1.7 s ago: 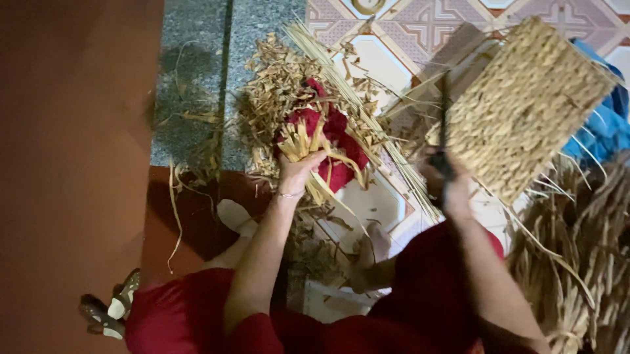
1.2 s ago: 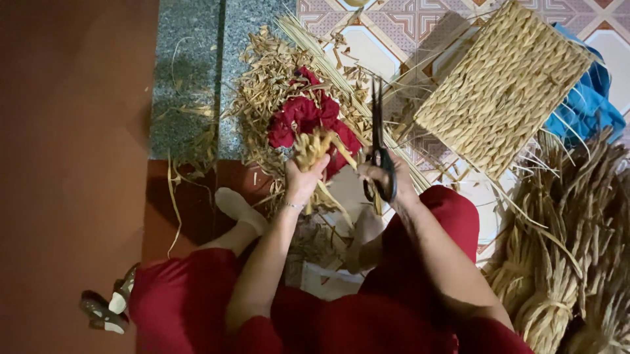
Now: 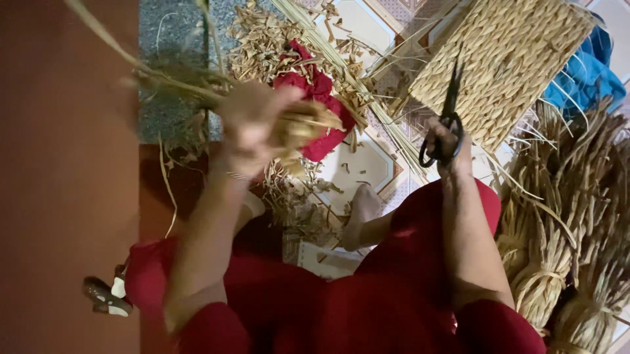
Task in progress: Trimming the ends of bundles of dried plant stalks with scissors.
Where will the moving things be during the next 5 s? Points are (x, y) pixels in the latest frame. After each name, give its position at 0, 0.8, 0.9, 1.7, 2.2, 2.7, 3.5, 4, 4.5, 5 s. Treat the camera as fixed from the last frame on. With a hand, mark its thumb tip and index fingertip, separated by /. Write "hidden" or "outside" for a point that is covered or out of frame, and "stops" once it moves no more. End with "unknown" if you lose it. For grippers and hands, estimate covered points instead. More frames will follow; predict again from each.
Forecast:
large black scissors: (448, 116) (480, 127) (482, 126) (466, 99) (464, 96) (468, 100) (480, 113) (384, 103) (289, 100) (289, 104)
handful of dried plant stalks: (246, 108) (320, 164) (320, 159) (242, 126) (250, 129) (235, 125) (101, 227) (169, 231) (205, 192) (209, 184)
left hand: (314, 121)/(311, 110) (354, 170)/(359, 156) (352, 163)/(364, 151) (268, 116)/(262, 102) (285, 124)/(271, 110) (274, 116)/(251, 94) (133, 195)/(104, 181) (188, 199)/(183, 202) (225, 170)/(223, 170) (217, 147)/(223, 155)
right hand: (432, 120)/(435, 123) (466, 126)/(461, 126) (469, 125)/(462, 124) (449, 98)/(456, 102) (449, 96)/(456, 99) (450, 101)/(454, 102) (466, 107)/(477, 105) (379, 116)/(383, 110) (293, 113)/(293, 90) (293, 119)/(291, 96)

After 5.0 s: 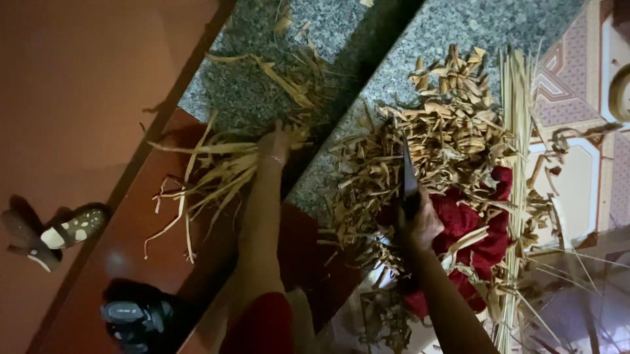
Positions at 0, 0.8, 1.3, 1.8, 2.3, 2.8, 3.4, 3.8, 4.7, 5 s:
large black scissors: (409, 187) (408, 184) (412, 181) (408, 181) (399, 189) outside outside hidden outside outside
handful of dried plant stalks: (241, 159) (258, 155) (219, 161) (239, 156) (240, 150) outside outside outside outside outside
left hand: (281, 128)/(279, 137) (291, 143)/(284, 125) (227, 136)/(213, 131) (235, 145)/(225, 135) (263, 140)/(250, 112) outside outside outside outside outside
right hand: (398, 204)/(422, 184) (398, 196)/(418, 179) (399, 196)/(423, 177) (397, 201)/(417, 179) (396, 210)/(410, 188) outside outside outside outside outside

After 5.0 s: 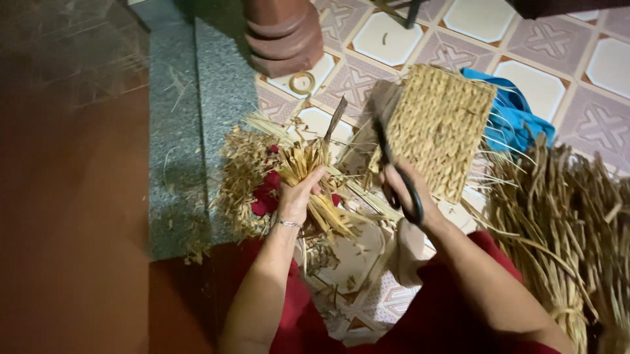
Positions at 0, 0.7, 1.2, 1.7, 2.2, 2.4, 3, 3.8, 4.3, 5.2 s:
large black scissors: (390, 165) (360, 190) (383, 168) (332, 193) (374, 163) (430, 144) (417, 146) (397, 237) (415, 252) (381, 209)
handful of dried plant stalks: (313, 185) (308, 186) (249, 196) (268, 207) (221, 203) (205, 208) (299, 215) (272, 198) (267, 196) (240, 212)
left hand: (323, 171)/(319, 169) (319, 172)/(316, 167) (239, 174)/(241, 174) (272, 193)/(281, 190) (178, 181)/(182, 183) (162, 187)/(166, 183) (310, 189)/(314, 194) (254, 169)/(253, 157) (238, 164)/(239, 148) (222, 177)/(220, 181)
right hand: (388, 171)/(384, 177) (358, 202)/(358, 198) (372, 178)/(378, 174) (314, 212)/(327, 201) (363, 186)/(364, 166) (417, 162)/(414, 145) (410, 173)/(400, 145) (413, 264)/(395, 248) (425, 265)/(411, 252) (376, 225)/(390, 213)

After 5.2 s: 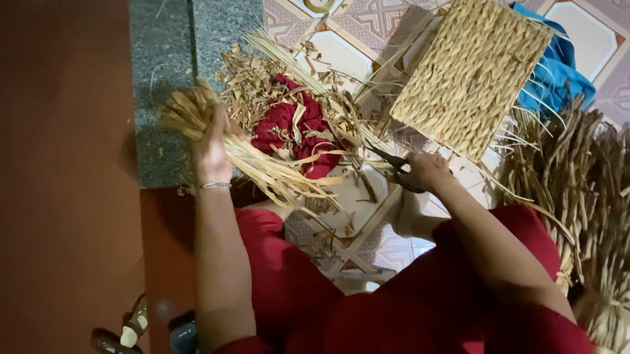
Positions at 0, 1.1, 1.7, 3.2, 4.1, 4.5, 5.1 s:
large black scissors: (396, 162) (386, 138) (394, 153) (390, 119) (387, 184) (410, 216) (403, 179)
handful of dried plant stalks: (241, 152) (261, 149) (313, 164) (329, 160) (291, 149) (272, 135) (288, 145)
left hand: (221, 110)/(219, 114) (265, 118)/(260, 107) (324, 138)/(327, 137) (347, 143)/(342, 131) (269, 113)/(273, 97) (250, 102)/(253, 84) (286, 111)/(291, 115)
right hand: (388, 178)/(403, 166) (381, 137)/(393, 153) (434, 141)/(369, 166) (365, 148)/(374, 128) (399, 208)/(377, 190) (406, 225)/(396, 210) (408, 195)/(411, 184)

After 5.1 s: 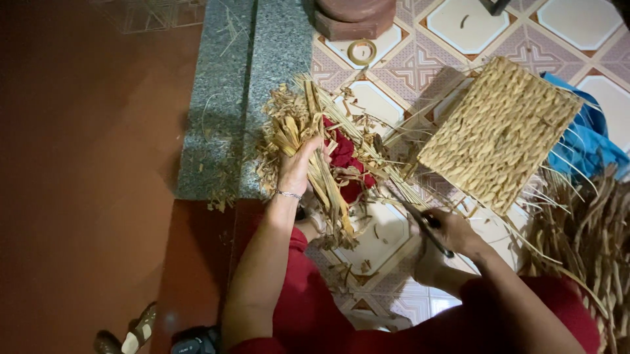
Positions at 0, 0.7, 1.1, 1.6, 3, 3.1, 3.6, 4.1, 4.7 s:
large black scissors: (417, 216) (395, 187) (392, 185) (411, 191) (336, 193) (341, 185) (352, 182) (365, 220) (360, 209)
handful of dried plant stalks: (315, 167) (344, 188) (341, 183) (247, 130) (257, 153) (275, 154) (293, 151) (239, 152) (210, 153)
left hand: (318, 137)/(322, 142) (363, 176)/(366, 171) (354, 156)/(357, 153) (253, 108)/(229, 91) (267, 136)/(267, 135) (285, 146)/(281, 146) (306, 145)/(292, 137) (231, 121)/(224, 113) (222, 128)/(209, 123)
right hand: (421, 232)/(424, 222) (396, 201)/(392, 183) (389, 198)/(386, 189) (401, 184)/(412, 179) (330, 200)/(334, 194) (339, 197)/(340, 188) (354, 192)/(348, 177) (359, 217)/(363, 222) (358, 210)/(357, 217)

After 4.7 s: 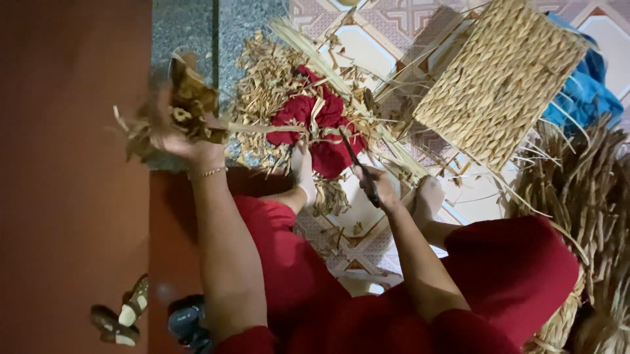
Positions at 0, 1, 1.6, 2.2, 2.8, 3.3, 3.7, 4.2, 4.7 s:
large black scissors: (360, 169) (367, 155) (410, 143) (429, 150) (401, 173) (429, 157) (420, 160) (445, 157) (526, 189)
handful of dried plant stalks: (192, 113) (311, 105) (364, 178) (352, 146) (344, 125) (352, 118) (363, 140) (355, 127) (229, 7)
left hand: (203, 81)/(186, 75) (327, 103)/(317, 94) (372, 193)/(371, 188) (370, 137)/(374, 129) (350, 91)/(352, 89) (363, 103)/(365, 96) (385, 131)/(384, 121) (377, 107)/(374, 85) (277, 0)/outside
right hand: (359, 170)/(357, 177) (368, 165)/(362, 149) (405, 166)/(383, 148) (411, 185)/(415, 154) (398, 202)/(396, 187) (422, 176)/(428, 149) (415, 177)/(422, 151) (437, 166)/(429, 172) (531, 195)/(505, 188)

